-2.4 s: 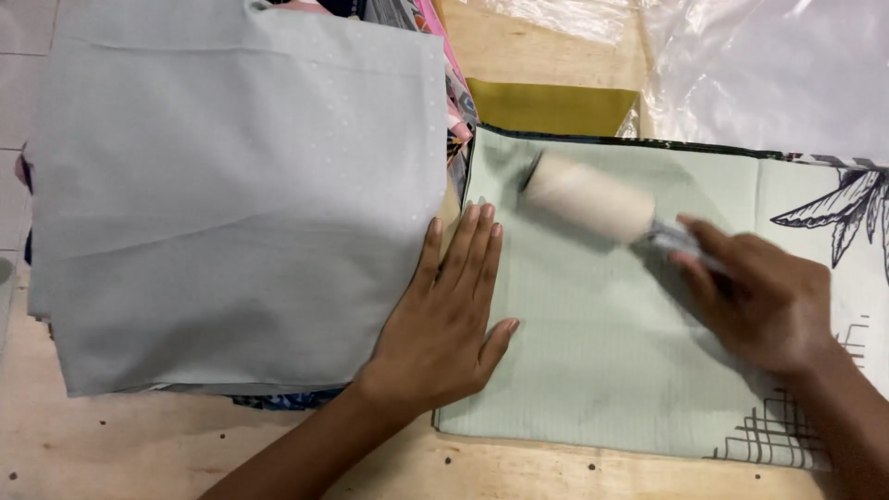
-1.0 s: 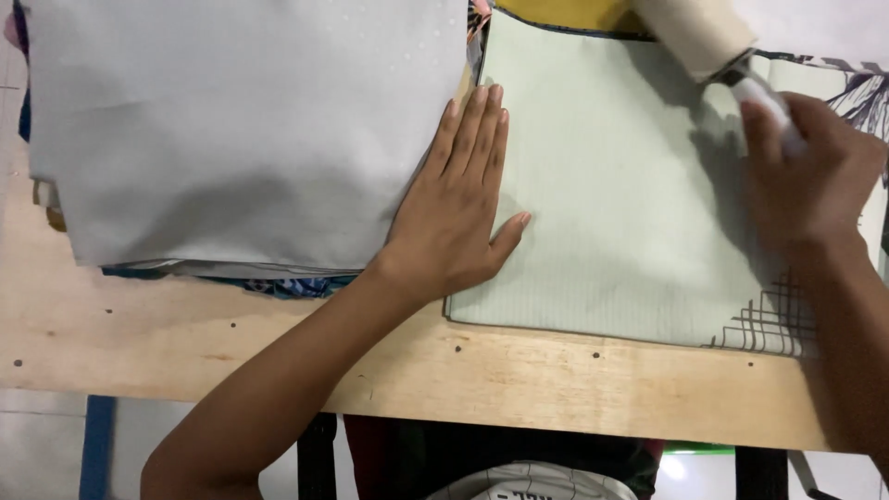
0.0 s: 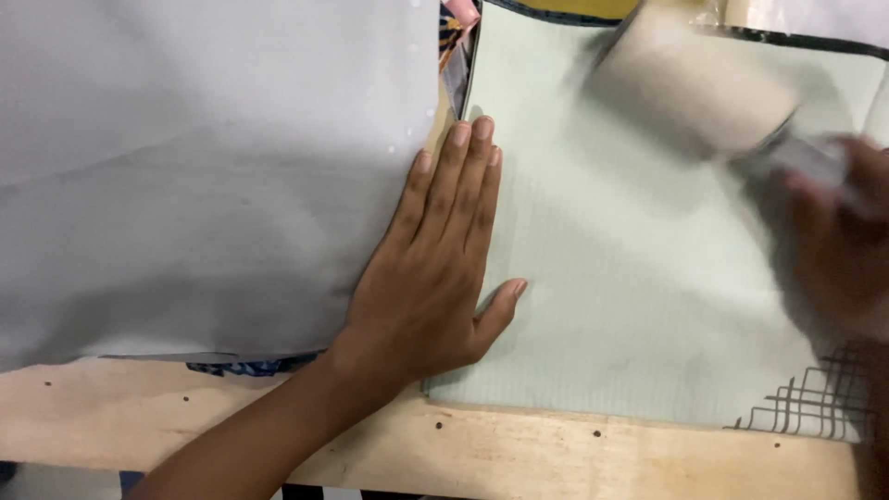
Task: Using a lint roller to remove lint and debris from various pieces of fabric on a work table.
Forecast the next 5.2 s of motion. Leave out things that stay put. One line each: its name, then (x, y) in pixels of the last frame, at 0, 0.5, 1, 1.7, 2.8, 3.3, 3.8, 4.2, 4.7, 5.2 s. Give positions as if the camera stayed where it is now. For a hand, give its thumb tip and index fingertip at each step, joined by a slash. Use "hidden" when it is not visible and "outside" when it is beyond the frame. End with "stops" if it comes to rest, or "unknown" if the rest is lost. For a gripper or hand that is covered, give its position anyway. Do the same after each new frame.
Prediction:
lint roller with cream roll and grey handle: (722, 99) (825, 114) (698, 181) (613, 436) (661, 266) (706, 269) outside (709, 373) outside outside
right hand: (794, 171)/(791, 160) outside/(870, 147) outside/(856, 235) (749, 428)/(756, 405) (811, 294)/(797, 301) outside outside (731, 476)/(777, 462) outside (862, 494)/outside

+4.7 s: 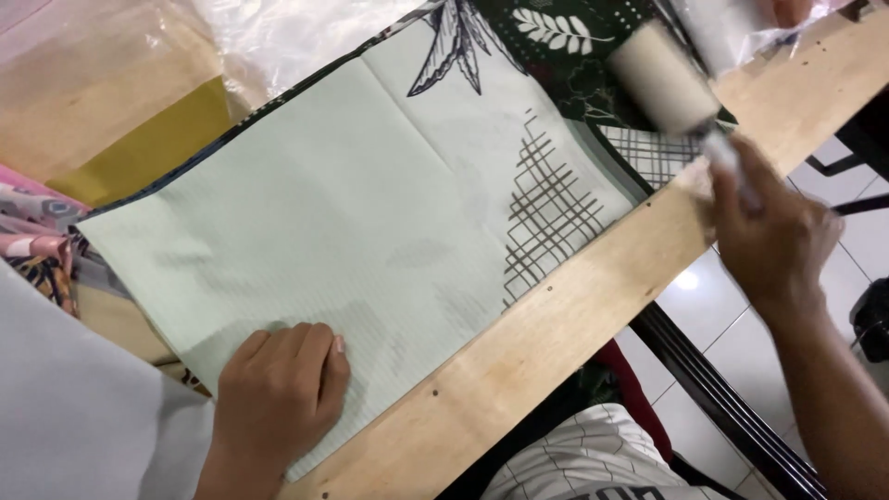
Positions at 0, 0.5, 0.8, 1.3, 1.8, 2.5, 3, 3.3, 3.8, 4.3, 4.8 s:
lint roller with cream roll and grey handle: (675, 94) (603, 194) (728, 130) (788, 97) (733, 20) (616, 53) (634, 31) (531, 149) (500, 108) (511, 72) (529, 37)
left hand: (325, 338)/(316, 371) (328, 339)/(320, 374) (327, 336)/(320, 368) (325, 339)/(317, 374) (315, 345)/(306, 379) (246, 290)/(242, 321) (247, 293)/(239, 328) (245, 293)/(241, 331) stops
right hand: (716, 174)/(731, 139) (652, 272)/(670, 222) (746, 244)/(759, 216) (800, 195)/(817, 187) (741, 131)/(756, 123) (661, 145)/(670, 112) (666, 129)/(682, 97) (616, 176)/(615, 150) (586, 136)/(586, 110) (603, 110)/(617, 66) (616, 82)/(632, 53)

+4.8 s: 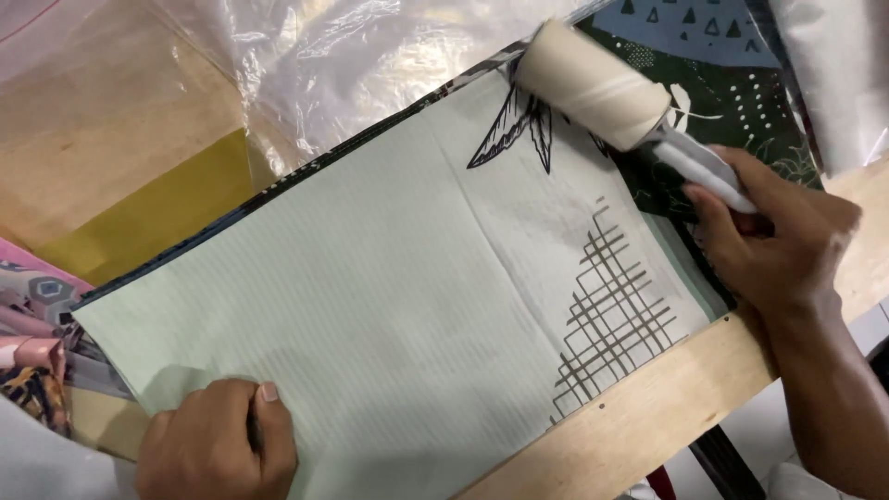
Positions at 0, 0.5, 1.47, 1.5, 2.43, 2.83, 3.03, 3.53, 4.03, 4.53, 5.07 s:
lint roller with cream roll and grey handle: (611, 97) (686, 71) (775, 46) (732, 63) (743, 16) (715, 14) (756, 12) (433, 245) (385, 307) (172, 91) (215, 157)
left hand: (251, 386)/(254, 422) (255, 389)/(250, 430) (255, 390)/(253, 422) (255, 391)/(253, 422) (250, 403)/(243, 432) (243, 428)/(243, 460) outside outside (422, 499)/outside (423, 492)/(399, 499) (415, 482)/outside
right hand: (709, 173)/(738, 143) (760, 167)/(779, 165) (813, 160)/(820, 178) (795, 166)/(804, 184) (778, 158)/(771, 160) (779, 143)/(760, 142) (807, 164)/(785, 149) (537, 259)/(527, 225) (442, 281)/(466, 253) (268, 80)/(333, 118) (272, 62)/(317, 124)

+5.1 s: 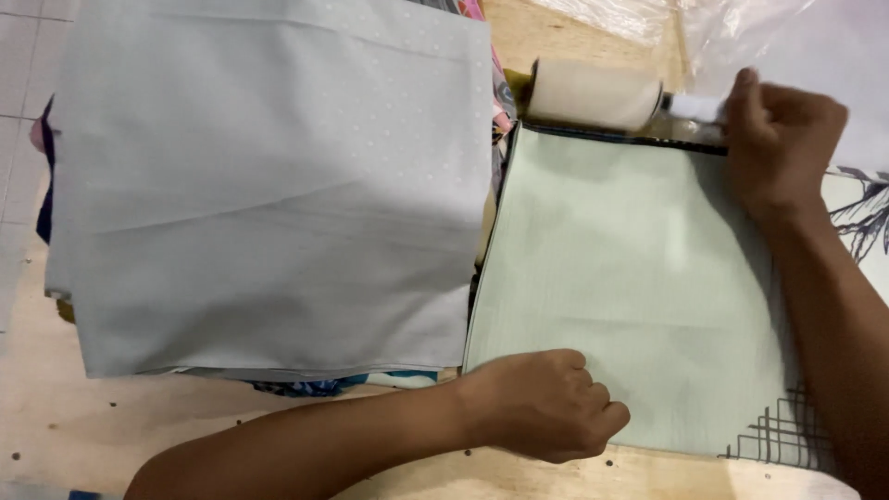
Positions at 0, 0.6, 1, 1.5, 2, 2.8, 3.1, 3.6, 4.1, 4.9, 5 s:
lint roller with cream roll and grey handle: (615, 97) (664, 32) (774, 61) (652, 290) (622, 390) (620, 399) (609, 406) (611, 383) (616, 392) (605, 384) (600, 431)
left hand: (595, 415)/(569, 423) (591, 411)/(574, 421) (611, 354)/(587, 352) (504, 211)/(505, 220) (534, 237)/(510, 208) (534, 233)/(513, 209) (536, 238)/(511, 214) (534, 238)/(515, 211) (536, 240)/(522, 207) stops
right hand: (745, 69)/(721, 125) (805, 47)/(763, 119) outside/(830, 177) (767, 300)/(767, 309) (677, 399)/(679, 384) (670, 402)/(686, 391) (661, 412)/(673, 398) (661, 397)/(676, 378) (666, 401)/(683, 385) (660, 398)/(671, 387) (652, 428)/(665, 412)

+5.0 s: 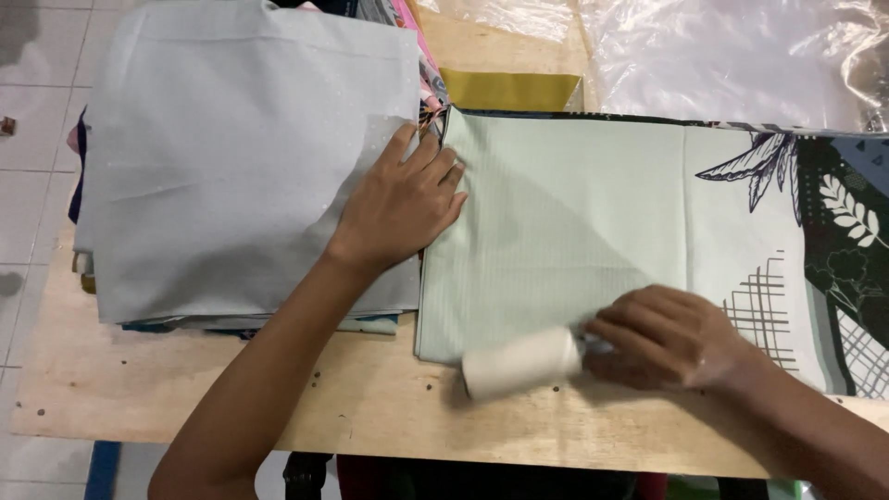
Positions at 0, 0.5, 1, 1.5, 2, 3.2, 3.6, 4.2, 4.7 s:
lint roller with cream roll and grey handle: (539, 357) (542, 316) (551, 295) (547, 305) (542, 297) (540, 305) (528, 384) (538, 356) (537, 349)
right hand: (585, 351)/(589, 330) (582, 320)/(595, 300) (590, 306)/(606, 283) (585, 309)/(603, 290) (587, 309)/(595, 289) (596, 317)/(602, 294) (584, 368)/(579, 350) (591, 335)/(588, 323) (589, 333)/(587, 318)

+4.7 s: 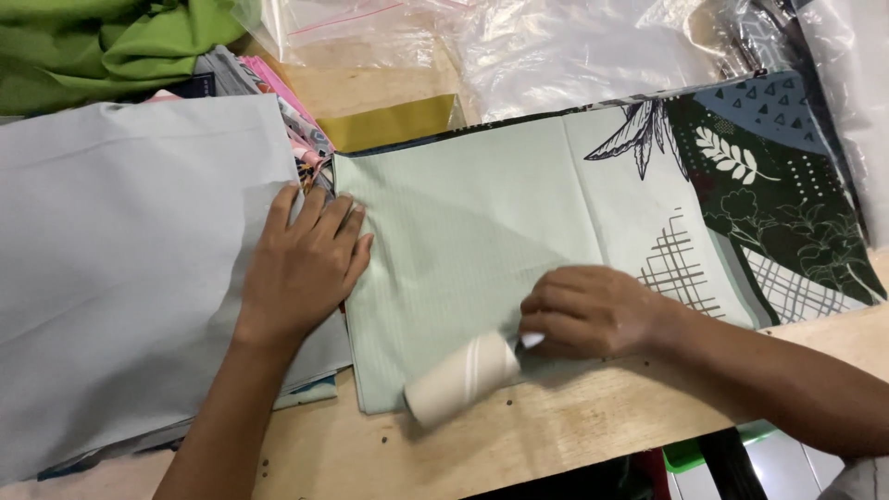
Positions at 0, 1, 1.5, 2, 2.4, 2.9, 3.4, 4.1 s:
lint roller with cream roll and grey handle: (476, 371) (481, 373) (486, 356) (471, 312) (467, 327) (474, 332) (470, 326) (497, 254)
right hand: (522, 340)/(516, 326) (525, 345)/(518, 329) (529, 341)/(517, 332) (532, 309)/(514, 291) (521, 319)/(502, 299) (530, 331)/(509, 315) (518, 324)/(498, 305) (537, 272)/(541, 237)

